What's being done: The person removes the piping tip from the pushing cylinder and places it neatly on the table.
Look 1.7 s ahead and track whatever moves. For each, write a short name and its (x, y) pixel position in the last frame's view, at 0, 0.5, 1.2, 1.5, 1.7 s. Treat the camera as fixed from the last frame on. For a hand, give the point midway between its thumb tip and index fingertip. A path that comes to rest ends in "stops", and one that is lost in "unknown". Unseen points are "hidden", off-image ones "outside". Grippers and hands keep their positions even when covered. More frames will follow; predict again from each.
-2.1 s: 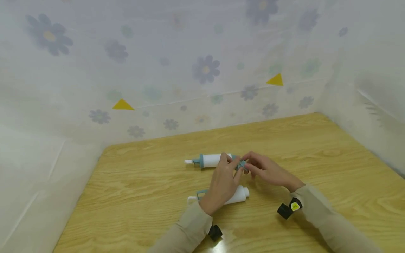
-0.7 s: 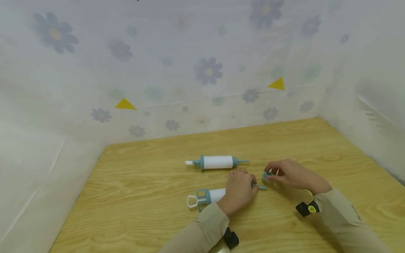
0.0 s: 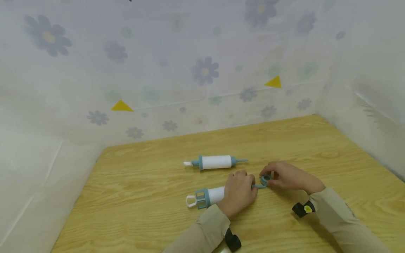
left hand: (257, 187) (257, 186) (256, 180) (254, 177) (253, 177)
right hand: (266, 180) (264, 181) (262, 172) (260, 170) (260, 170)

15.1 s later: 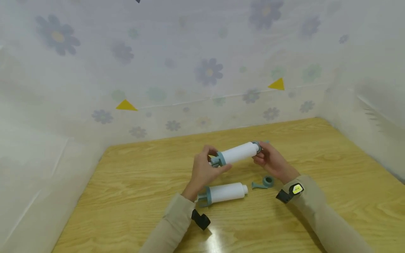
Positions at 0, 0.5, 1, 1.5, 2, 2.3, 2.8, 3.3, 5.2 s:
white piping cylinder with teal plunger handle: (235, 155) (239, 167) (236, 180) (235, 192) (233, 205) (233, 220) (231, 223) (240, 223) (240, 223)
long teal piping tip: (266, 143) (272, 152) (270, 163) (270, 174) (267, 186) (263, 190) (262, 191) (262, 191) (272, 188)
teal screw ring: (258, 148) (264, 157) (262, 171) (263, 183) (260, 194) (260, 194) (258, 195) (258, 195) (264, 189)
left hand: (227, 159) (232, 174) (228, 185) (227, 195) (225, 210) (224, 221) (220, 228) (231, 217) (269, 190)
right hand: (259, 145) (265, 155) (262, 168) (263, 180) (263, 191) (262, 192) (261, 192) (261, 192) (274, 183)

